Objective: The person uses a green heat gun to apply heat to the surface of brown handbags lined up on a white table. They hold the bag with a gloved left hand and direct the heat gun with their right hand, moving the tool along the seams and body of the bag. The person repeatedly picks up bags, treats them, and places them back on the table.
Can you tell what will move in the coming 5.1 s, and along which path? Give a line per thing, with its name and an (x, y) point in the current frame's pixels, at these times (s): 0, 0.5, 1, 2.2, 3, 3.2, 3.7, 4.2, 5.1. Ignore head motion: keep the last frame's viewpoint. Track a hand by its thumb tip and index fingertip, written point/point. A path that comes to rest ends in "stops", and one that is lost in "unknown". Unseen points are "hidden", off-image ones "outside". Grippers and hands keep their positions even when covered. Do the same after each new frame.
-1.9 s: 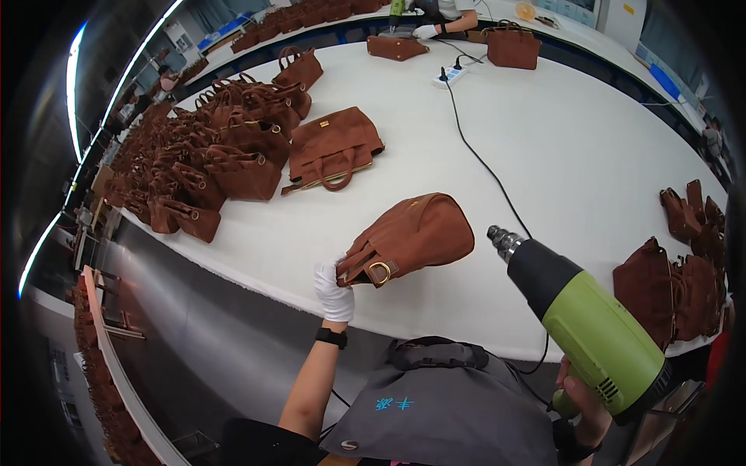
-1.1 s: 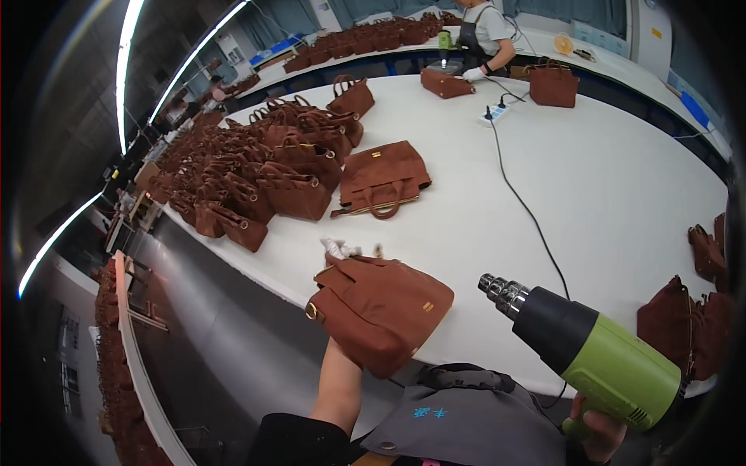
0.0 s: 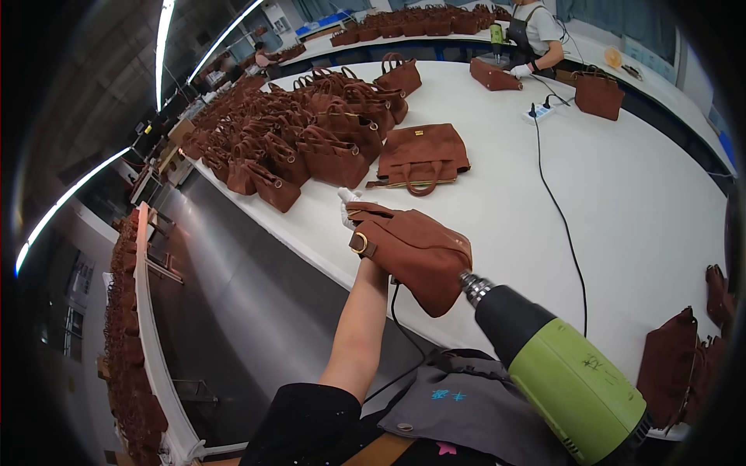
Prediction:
green heat gun: (557, 370) (559, 351) (563, 364) (585, 369) (478, 315) (470, 307) (472, 276) (459, 294) (465, 287)
brown handbag: (414, 254) (417, 257) (424, 248) (455, 300) (448, 297) (455, 295) (420, 283) (430, 280) (430, 280)
left hand: (357, 195)/(369, 201) (360, 184)/(374, 190) (372, 162)/(386, 168) (478, 363)/(495, 357) (483, 356)/(489, 347) (480, 360)/(483, 356) (383, 288)/(378, 283) (365, 270)/(376, 274) (371, 269)/(373, 273)
right hand: (585, 396)/(595, 363) (586, 398)/(595, 365) (591, 407)/(600, 374) (569, 422)/(581, 400) (489, 369)/(493, 358) (479, 354)/(481, 342) (483, 326)/(487, 315) (471, 341)/(476, 324) (468, 338)/(473, 324)

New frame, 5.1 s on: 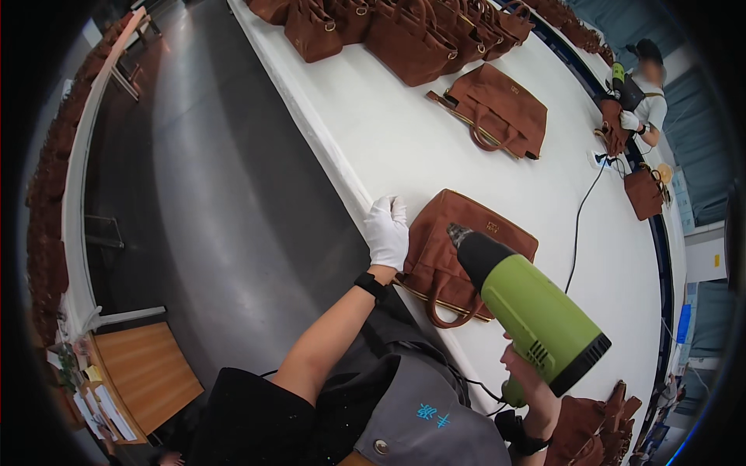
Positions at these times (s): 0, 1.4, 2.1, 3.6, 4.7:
green heat gun: (527, 305) (576, 322) (561, 409) (545, 349) hidden
brown handbag: (464, 253) (470, 255) (468, 245) (517, 167) (620, 295)
left hand: (402, 198)/(397, 201) (422, 230)/(418, 223) (439, 313)/(459, 306) (453, 132)/(462, 132) (634, 264)/(643, 259)
right hand: (506, 358)/(514, 344) (545, 372)/(555, 344) (525, 435)/(537, 418) (520, 405)/(531, 379) unknown

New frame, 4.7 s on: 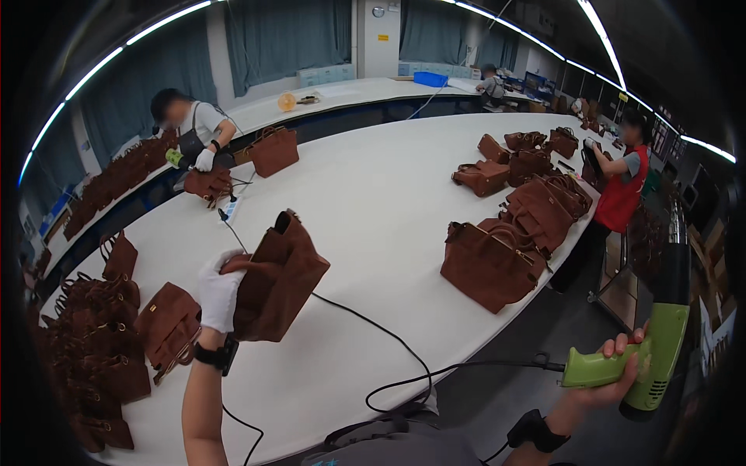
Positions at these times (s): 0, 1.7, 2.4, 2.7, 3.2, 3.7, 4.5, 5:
green heat gun: (659, 344) hidden (272, 276) (238, 324) (230, 422) (205, 440) (188, 439) (197, 443)
brown handbag: (277, 277) (442, 194) stops
brown handbag: (169, 326) (169, 326) (172, 332) (203, 386) (210, 399) stops
left hand: (241, 269)/(241, 253) (320, 302)/(313, 298) (209, 367)/(204, 355) (254, 434)/(246, 417) outside outside outside outside
right hand: (633, 357)/(646, 324) (550, 242)/(540, 210) (318, 411)/(308, 352) (271, 406)/(263, 353) (269, 462)/(256, 445) (230, 460)/(225, 449) (207, 462)/(207, 452) (216, 465)/(212, 457)

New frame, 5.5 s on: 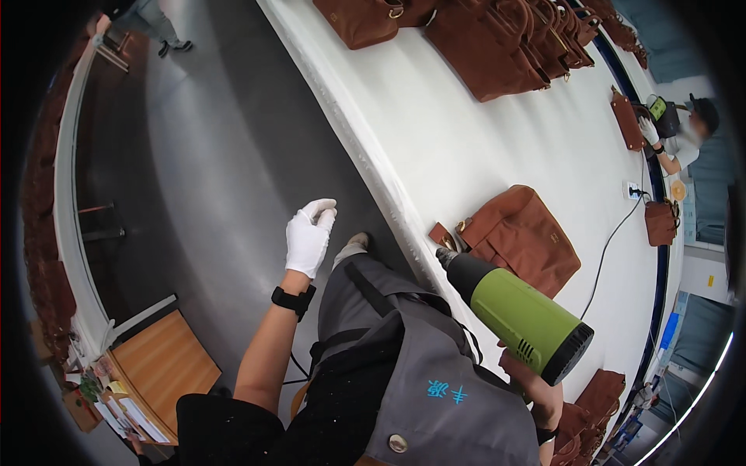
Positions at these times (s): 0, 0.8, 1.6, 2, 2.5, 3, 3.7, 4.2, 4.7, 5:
green heat gun: (515, 312) (513, 357) (489, 331) (495, 327) (559, 380) (568, 383) (558, 319) (555, 305) (547, 310) (565, 317)
brown handbag: (519, 242) (521, 246) (523, 247) (523, 247) (529, 255) (522, 251) (512, 264) stops
left hand: (331, 210)/(333, 202) (441, 232)/(439, 221) (349, 200)/(350, 194) (375, 210)/(376, 203) (451, 265)/(447, 259) (472, 274)/(463, 259) (466, 282)/(454, 268) (399, 187)/(374, 172) (393, 165)/(361, 164) (392, 166)/(359, 166)
right hand: (506, 361)/(509, 346) (480, 392)/(490, 374) (470, 376)/(479, 362) (472, 375)/(481, 358) (529, 415)/(541, 391) (540, 416)/(546, 400) (532, 359)/(539, 344) (530, 352)/(535, 334) (523, 352)/(526, 345) (534, 351)/(542, 345)

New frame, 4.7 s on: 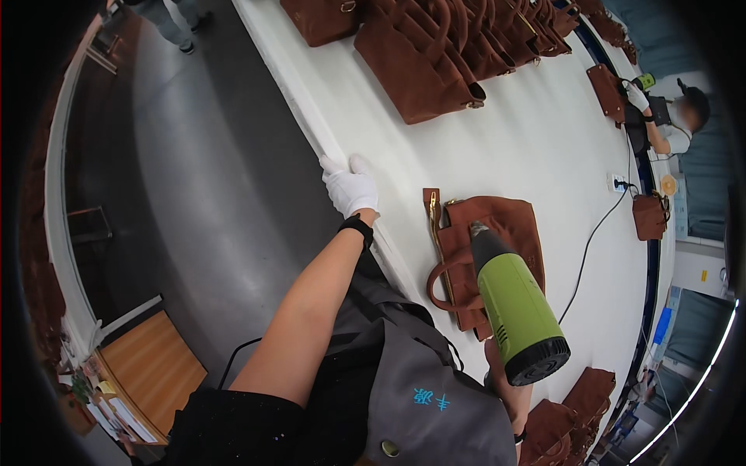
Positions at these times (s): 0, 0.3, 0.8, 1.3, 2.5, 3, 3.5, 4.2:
green heat gun: (515, 305) (536, 315) (541, 319) (538, 328) (512, 345) (479, 319) (486, 315) (523, 355)
left hand: (353, 158)/(323, 159) (353, 159)/(321, 160) (351, 158)/(320, 160) (351, 158)/(320, 161) (466, 169)/(456, 159) (378, 171)/(372, 150) stops
right hand: (489, 350)/(493, 343) (502, 350)/(513, 343) (511, 358)/(521, 348) (512, 364)/(520, 357) (479, 388)/(490, 375) (461, 367)/(469, 347) (468, 359)/(478, 344) (501, 384)/(512, 373)

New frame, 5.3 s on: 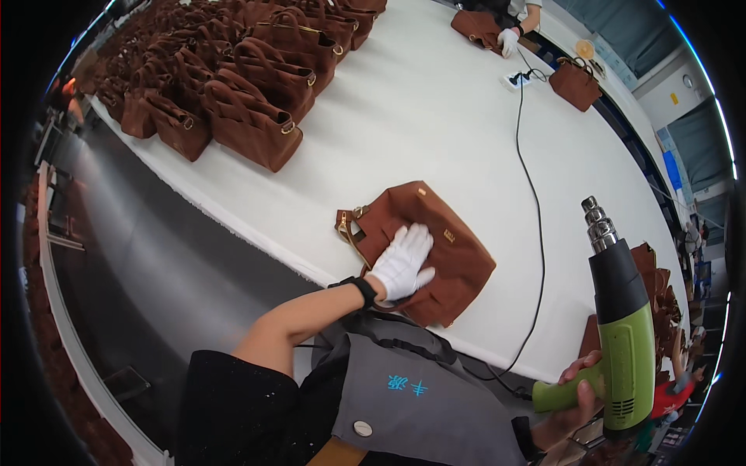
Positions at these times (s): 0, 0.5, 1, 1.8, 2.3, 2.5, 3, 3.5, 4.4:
green heat gun: (621, 326) (614, 321) (566, 342) (553, 335) (544, 333) (553, 327) stops
brown handbag: (424, 253) (444, 244) (431, 205) (427, 221) (415, 221) (418, 221) (427, 219) (426, 222) (388, 250)
left hand: (428, 272)/(426, 250) (466, 219)/(472, 195) (436, 230)/(446, 204) (420, 185)/(412, 171) (403, 193)/(393, 175) (402, 196)/(401, 161) (421, 266)/(435, 237) (430, 260)/(445, 230) (370, 251)/(384, 237)
right hand: (583, 383)/(607, 347) (591, 372)/(594, 345) (542, 381)/(549, 357) (543, 343)/(543, 329) (526, 351)/(520, 352) (507, 350)/(520, 358) (424, 265)/(442, 247) (413, 275)/(429, 261) (427, 283)/(442, 261)

